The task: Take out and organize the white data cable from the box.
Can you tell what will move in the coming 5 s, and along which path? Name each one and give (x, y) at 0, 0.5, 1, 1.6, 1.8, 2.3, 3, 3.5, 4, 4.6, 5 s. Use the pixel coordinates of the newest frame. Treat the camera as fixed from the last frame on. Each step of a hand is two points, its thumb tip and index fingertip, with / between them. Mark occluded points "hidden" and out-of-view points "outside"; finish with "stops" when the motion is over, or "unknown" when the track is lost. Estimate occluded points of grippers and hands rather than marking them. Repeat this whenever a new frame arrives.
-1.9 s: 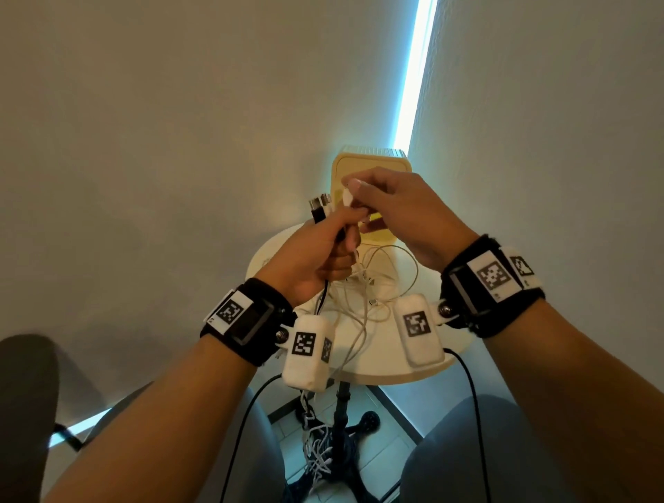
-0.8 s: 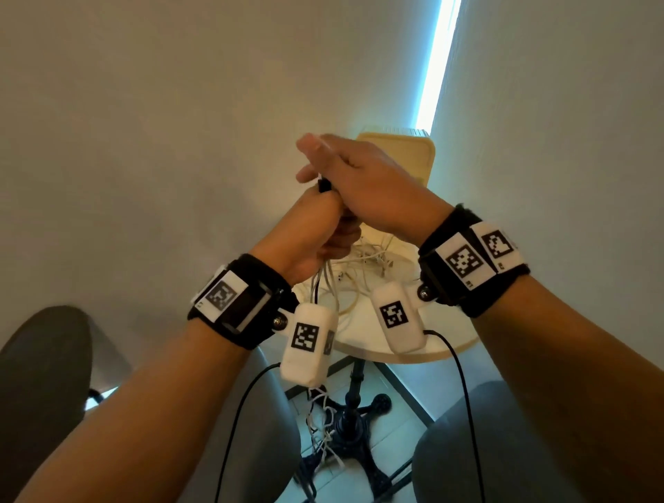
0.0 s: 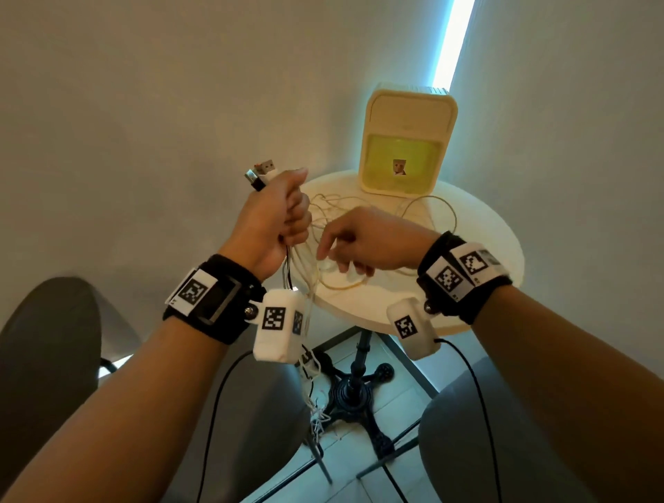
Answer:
bundle of white and black data cables: (278, 213) (278, 209) (341, 157) (362, 148) (345, 145) (308, 100) (353, 167) (330, 138) (273, 155) (304, 170) (304, 186)
loose tangled white data cable: (348, 233) (352, 226) (397, 217) (400, 213) (393, 219) (382, 204) (386, 222) (388, 211) (375, 231) (375, 222) (375, 222)
left hand: (306, 175)/(283, 205) (303, 168)/(281, 197) (387, 109)/(383, 126) (396, 105)/(398, 144) (369, 89)/(380, 139) (318, 5)/(322, 79) (388, 167)/(379, 181) (373, 100)/(362, 119) (283, 90)/(280, 130) (342, 162)/(324, 156) (331, 167)/(317, 174)
right hand: (335, 251)/(323, 256) (330, 233)/(332, 232) (401, 124)/(401, 130) (393, 149)/(391, 150) (372, 179)/(380, 169) (367, 215)/(368, 220) (391, 175)/(376, 183) (362, 173)/(368, 178) (389, 242)/(391, 248) (330, 116)/(324, 124) (312, 131)/(316, 127)

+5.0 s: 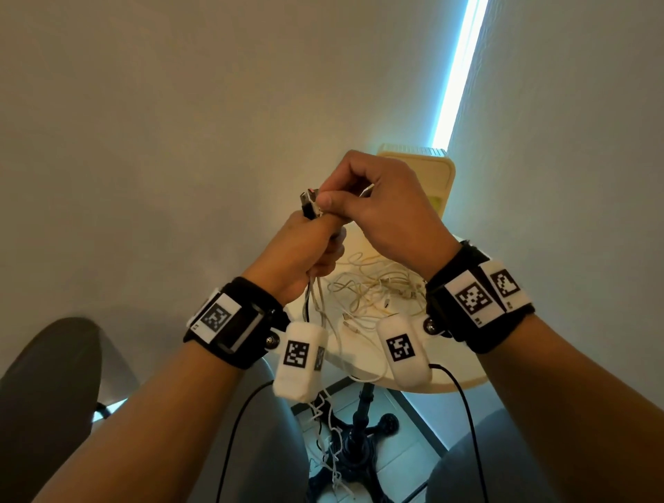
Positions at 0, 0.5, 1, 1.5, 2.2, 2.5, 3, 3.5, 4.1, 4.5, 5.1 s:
bundle of white and black data cables: (313, 244) (312, 236) (320, 237) (326, 234) (319, 290) (308, 239) (287, 265) (276, 267) (297, 266) (323, 265) (353, 280)
left hand: (339, 226)/(326, 235) (340, 225)/(340, 225) (343, 238)/(353, 227) (346, 228)/(358, 222) (345, 200)/(353, 218) (338, 207)/(313, 219) (314, 231)/(289, 248) (304, 230)/(275, 252) (323, 214)/(295, 247) (350, 219)/(315, 244) (379, 236)/(357, 262)
right hand: (322, 198)/(326, 195) (315, 212)/(321, 214) (330, 215)/(330, 227) (332, 211)/(333, 213) (305, 192)/(304, 167) (348, 178)/(335, 176) (343, 321)/(351, 308) (343, 340)/(352, 349) (296, 310)/(304, 329) (314, 314)/(341, 331) (413, 279)/(403, 257)

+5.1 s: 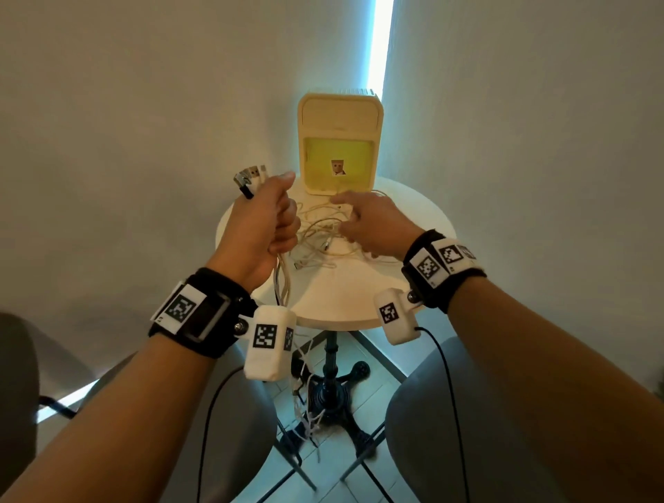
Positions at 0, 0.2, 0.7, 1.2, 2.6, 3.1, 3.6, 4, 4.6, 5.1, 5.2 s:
bundle of white and black data cables: (270, 228) (272, 228) (278, 211) (272, 167) (262, 190) (257, 173) (252, 176) (264, 175) (254, 180) (259, 191) (261, 191)
loose tangled white data cable: (332, 230) (327, 234) (343, 221) (338, 204) (333, 221) (317, 224) (332, 219) (335, 217) (325, 227) (326, 230) (316, 230)
left hand: (292, 180)/(269, 208) (297, 183)/(284, 212) (301, 176)/(302, 190) (296, 122)/(310, 134) (290, 161)/(277, 176) (296, 136)/(293, 158) (278, 148)/(286, 154) (295, 143)/(305, 151) (282, 145)/(290, 153) (255, 126)/(265, 168) (268, 125)/(265, 170)
right hand: (341, 224)/(331, 204) (333, 210)/(325, 212) (323, 150)/(328, 166) (354, 171)/(370, 189) (366, 159)/(340, 138) (297, 175)/(298, 187) (361, 229)/(365, 238) (347, 157)/(328, 142) (333, 223)/(338, 230) (321, 182)/(321, 187) (310, 192)/(311, 196)

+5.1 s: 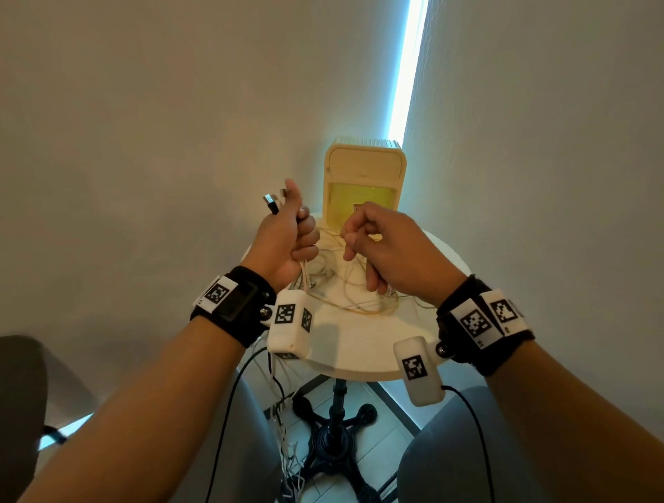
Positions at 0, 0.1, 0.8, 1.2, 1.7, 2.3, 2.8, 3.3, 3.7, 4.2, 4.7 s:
bundle of white and black data cables: (290, 236) (294, 239) (286, 234) (272, 231) (294, 243) (290, 260) (285, 245) (286, 230) (281, 232) (224, 216) (154, 253)
loose tangled white data cable: (351, 275) (340, 275) (322, 283) (335, 274) (359, 277) (369, 282) (361, 251) (342, 238) (333, 279) (314, 277) (299, 287)
left hand: (292, 177)/(298, 216) (306, 178)/(299, 218) (310, 184)/(300, 225) (304, 198)/(282, 219) (319, 197)/(300, 231) (316, 216)/(299, 247) (315, 202)/(330, 243) (320, 206)/(316, 213) (322, 217)/(307, 220) (261, 194)/(245, 201) (199, 215)/(182, 243)
right hand: (352, 233)/(352, 237) (341, 242)/(341, 246) (317, 264)/(317, 270) (345, 235)/(338, 230) (412, 274)/(411, 241) (405, 274)/(414, 278) (393, 167)/(405, 168) (374, 174)/(381, 179) (331, 252)/(333, 261) (326, 275)/(338, 258) (195, 260)/(195, 245)

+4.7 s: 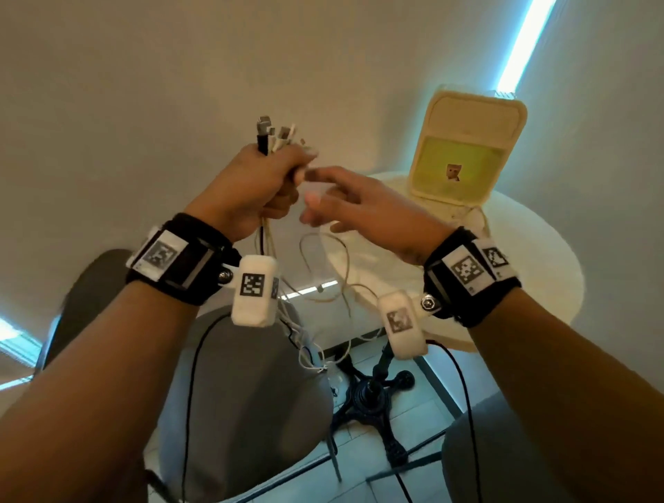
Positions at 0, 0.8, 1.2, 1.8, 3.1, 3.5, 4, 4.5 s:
bundle of white and black data cables: (270, 185) (266, 174) (302, 173) (387, 179) (395, 78) (365, 60) (371, 73) (401, 150)
left hand: (314, 150)/(297, 178) (276, 101)/(271, 152) (311, 90)/(277, 135) (412, 182)/(385, 195) (424, 1)/(417, 13) outside outside/(364, 17) (462, 119)/(415, 139)
right hand: (310, 196)/(303, 183) (292, 201)/(300, 236) (334, 214)/(338, 244) (429, 173)/(446, 189) (490, 105)/(494, 92) (396, 187)/(395, 219) (391, 273)/(396, 278) (427, 160)/(418, 168)

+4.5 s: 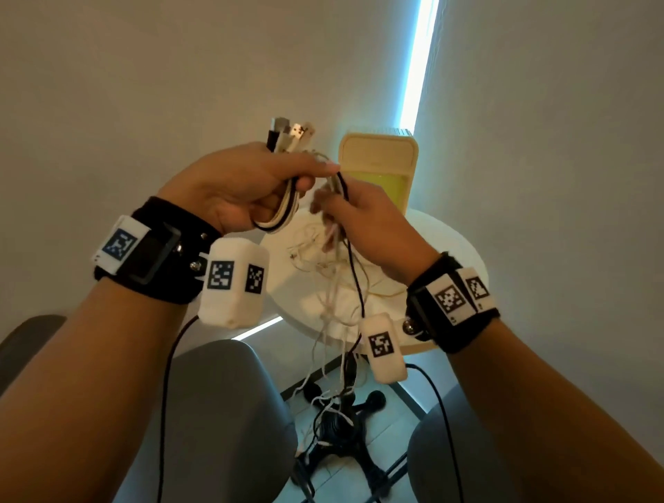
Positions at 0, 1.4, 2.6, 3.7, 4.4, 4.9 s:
bundle of white and black data cables: (296, 192) (316, 232) (349, 225) (324, 202) (332, 218) (333, 214)
loose tangled white data cable: (332, 259) (332, 259) (379, 254) (379, 245) (374, 253) (368, 264)
left hand: (334, 165)/(301, 183) (337, 184)/(302, 211) (388, 206)/(381, 218) (352, 172)/(359, 185) (354, 182)/(346, 210) (369, 179)/(348, 197)
right hand: (321, 197)/(317, 204) (319, 262)/(327, 281) (373, 239)/(380, 254) (407, 176)/(422, 168) (385, 177)/(388, 180) (358, 216)/(360, 220)

